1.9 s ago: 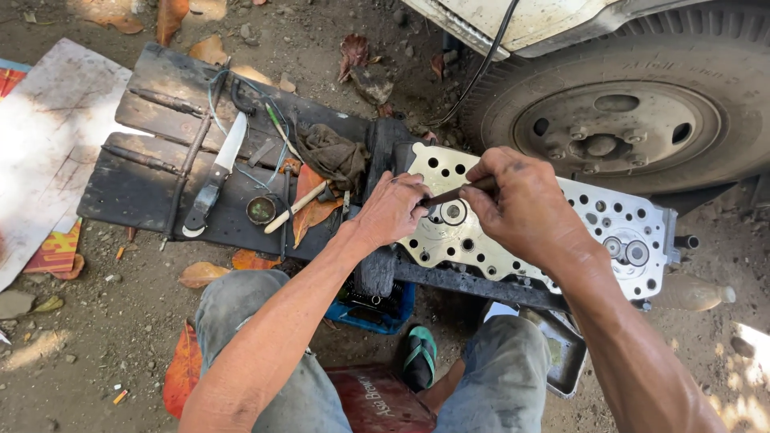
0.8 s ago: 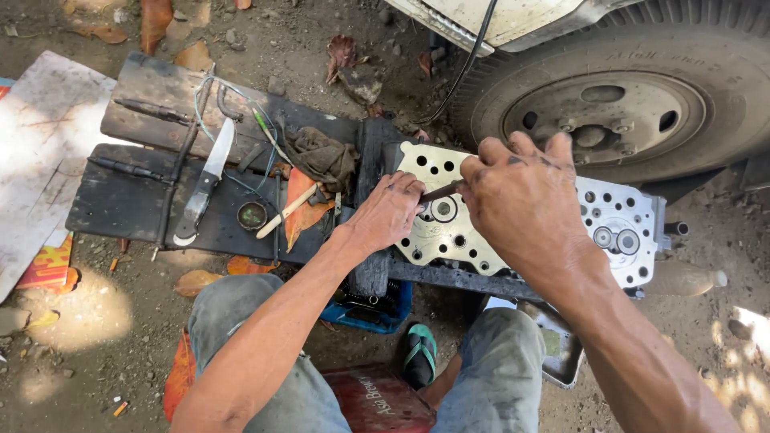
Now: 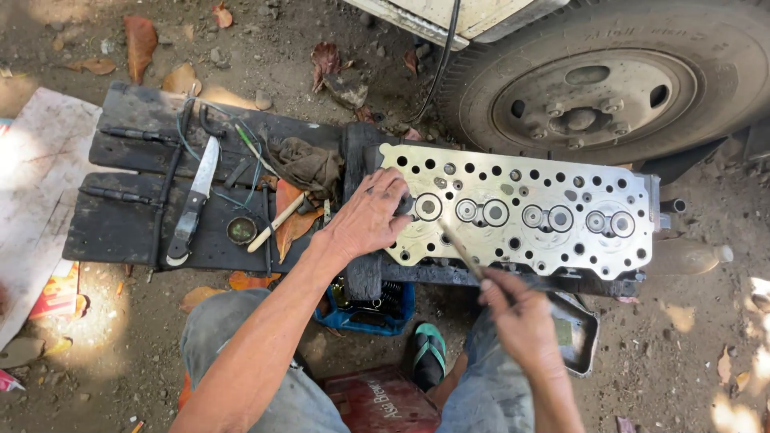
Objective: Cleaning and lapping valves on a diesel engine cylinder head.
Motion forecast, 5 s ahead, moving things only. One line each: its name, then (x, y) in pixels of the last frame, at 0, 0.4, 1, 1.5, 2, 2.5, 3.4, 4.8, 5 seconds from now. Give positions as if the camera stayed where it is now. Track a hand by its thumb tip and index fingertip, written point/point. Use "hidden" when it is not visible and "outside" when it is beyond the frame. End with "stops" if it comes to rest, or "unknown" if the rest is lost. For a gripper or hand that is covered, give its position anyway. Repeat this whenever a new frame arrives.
wooden valve lapping stick: (469, 260) (441, 267) (409, 297) (403, 299) (397, 304) (390, 298) (391, 304) (386, 303) (394, 301)
black rubber suction cup: (405, 204) (403, 200) (390, 186) (386, 187) hidden hidden (373, 183) (375, 187) (385, 177)
left hand: (404, 215)/(400, 197) (397, 208)/(398, 194) (383, 194)/(385, 181) (373, 203)/(378, 178) (366, 196)/(375, 171) (361, 189)/(372, 164) (371, 187)/(372, 172) (368, 197)/(367, 187) (376, 196)/(376, 183)
right hand: (484, 291)/(480, 272) (457, 298)/(454, 285) (426, 326)/(419, 312) (422, 326)/(414, 312) (417, 326)/(408, 314) (409, 324)/(399, 311) stops

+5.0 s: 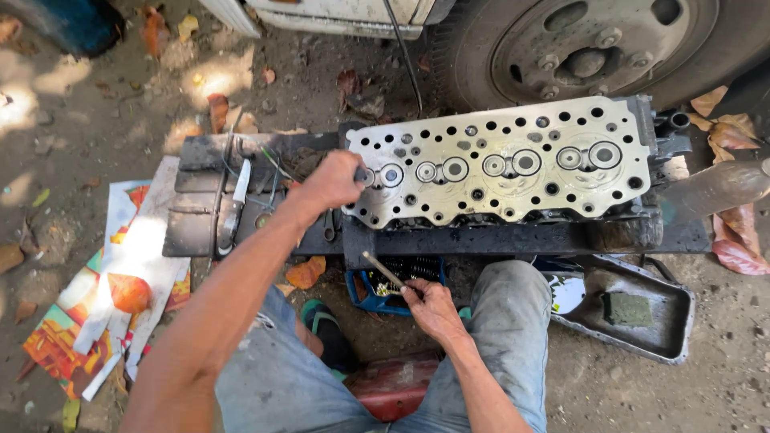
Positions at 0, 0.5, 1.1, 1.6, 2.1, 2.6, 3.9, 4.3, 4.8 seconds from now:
wooden valve lapping stick: (392, 278) (422, 307) (451, 319) (431, 356) (425, 378) (420, 374) (436, 401) (440, 391) (329, 395)
black rubber suction cup: (363, 176) (349, 287) (392, 339) (388, 289) (380, 300) (380, 304) (394, 334) (407, 307) (441, 376)
left hand: (359, 192)/(359, 183) (351, 296)/(358, 267) (393, 353)/(406, 314) (371, 296)/(398, 269) (357, 302)/(392, 279) (364, 306)/(374, 311) (389, 350)/(386, 348) (369, 347)/(382, 305) (414, 396)/(423, 375)
right hand: (406, 295)/(404, 291) (432, 320)/(422, 315) (418, 343)/(416, 332) (438, 391)/(435, 352) (446, 423)/(438, 386) (442, 419)/(433, 381) outside/(451, 411) (461, 428)/(446, 393) (474, 394)/(458, 359)

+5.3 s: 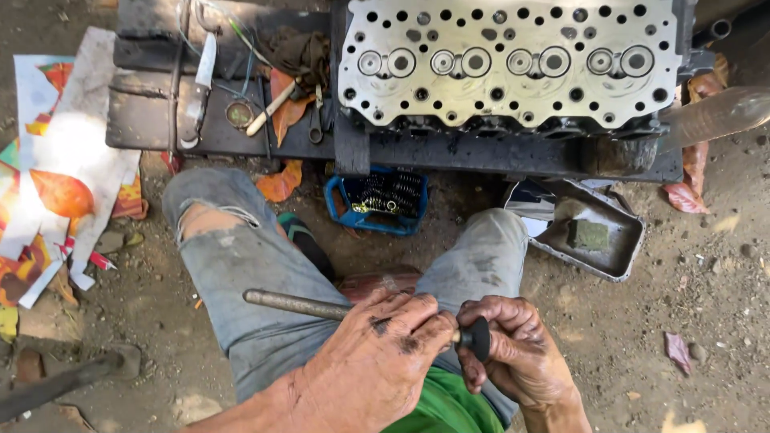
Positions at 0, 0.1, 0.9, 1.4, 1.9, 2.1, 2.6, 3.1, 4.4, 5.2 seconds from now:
wooden valve lapping stick: (343, 314) (341, 319) (335, 318) (329, 324) (318, 316) (314, 309) (292, 306) (233, 312) (132, 271) (237, 269)
black rubber suction cup: (476, 338) (476, 343) (445, 324) (443, 343) (428, 331) (418, 317) (396, 284) (323, 269) (140, 233) (361, 217)
left hand: (435, 355)/(450, 333) (433, 361)/(450, 340) (422, 343)/(423, 318) (428, 356)/(417, 331) (403, 342)/(403, 331) (396, 328)/(392, 315) (379, 303)/(377, 268) (305, 282)/(300, 272) (147, 252)/(146, 246) (314, 236)/(318, 208)
right hand: (489, 335)/(469, 318) (488, 340)/(474, 324) (452, 327)/(444, 314) (449, 341)/(437, 332) (440, 325)/(431, 321) (428, 316)/(420, 314) (413, 281)/(404, 285) (337, 260)/(338, 271) (273, 112)/(276, 113) (387, 212)/(378, 201)

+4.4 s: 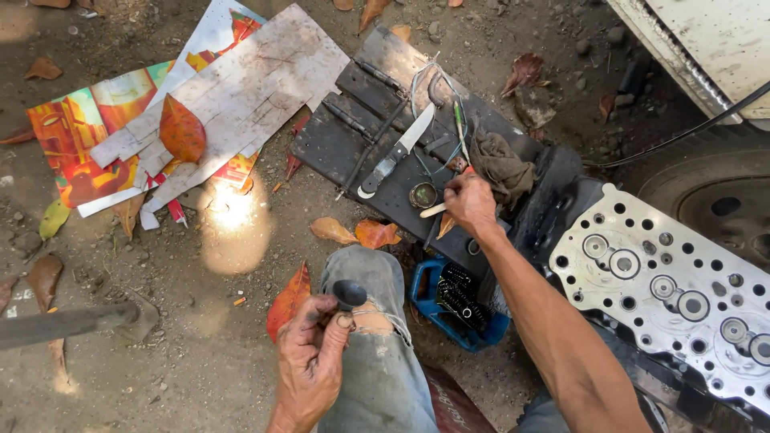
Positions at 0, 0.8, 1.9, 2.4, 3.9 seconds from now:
wooden valve lapping stick: (325, 331) outside outside outside outside
black rubber suction cup: (349, 293) (504, 362) outside outside outside
left hand: (348, 320)/(348, 310) outside outside outside outside
right hand: (453, 192)/(452, 191) outside/(609, 420) outside outside outside

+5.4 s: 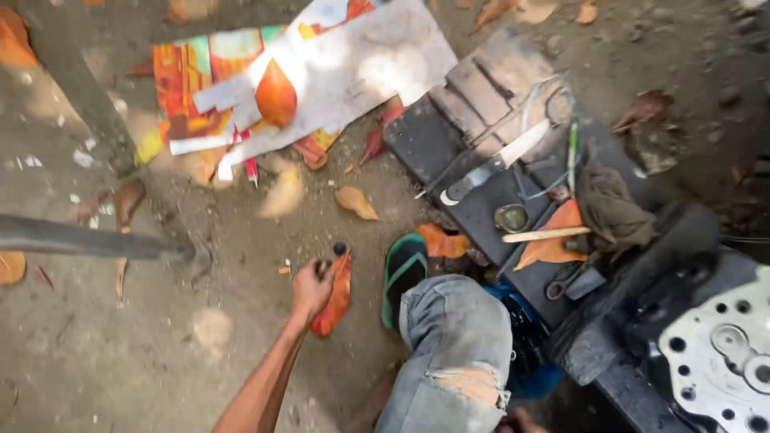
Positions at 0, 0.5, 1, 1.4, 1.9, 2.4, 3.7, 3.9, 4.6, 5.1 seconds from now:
wooden valve lapping stick: (320, 274) (310, 265) (297, 282) outside outside outside outside outside outside outside
black rubber suction cup: (339, 248) (315, 259) (303, 237) (537, 404) outside outside outside outside outside outside
left hand: (331, 273)/(327, 268) (317, 262)/(310, 261) (302, 240)/(302, 227) outside/(544, 413) outside outside outside outside outside outside

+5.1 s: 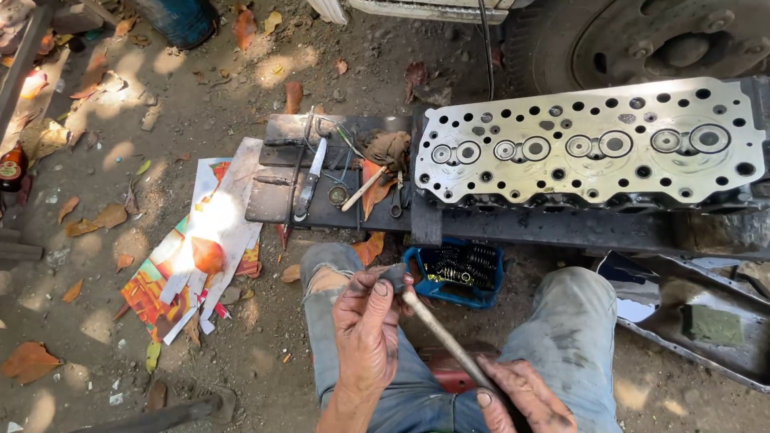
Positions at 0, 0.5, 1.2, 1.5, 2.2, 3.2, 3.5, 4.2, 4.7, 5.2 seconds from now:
wooden valve lapping stick: (463, 357) (460, 357) (466, 360) (461, 344) (374, 366) (383, 367) (387, 355) (416, 381) (381, 366) (374, 370)
black rubber suction cup: (395, 278) (398, 281) (406, 288) (427, 271) (491, 345) (491, 350) (484, 359) (474, 396) (473, 380) (481, 389)
left hand: (384, 287)/(392, 275) (387, 290)/(393, 276) (409, 303)/(403, 291) (410, 301)/(400, 247) (466, 361)/(471, 333) (464, 370)/(473, 340) (470, 370)/(467, 340) (461, 405)/(476, 376) (451, 388)/(459, 364) (451, 392)/(455, 372)
right hand: (477, 396)/(482, 364) (481, 394)/(488, 365) (485, 400)/(489, 369) (479, 385)/(476, 357) (488, 370)/(499, 346) (492, 369)/(499, 361) (500, 395)/(492, 365) (512, 339)/(500, 332) (487, 380)/(473, 360) (492, 385)/(484, 381)

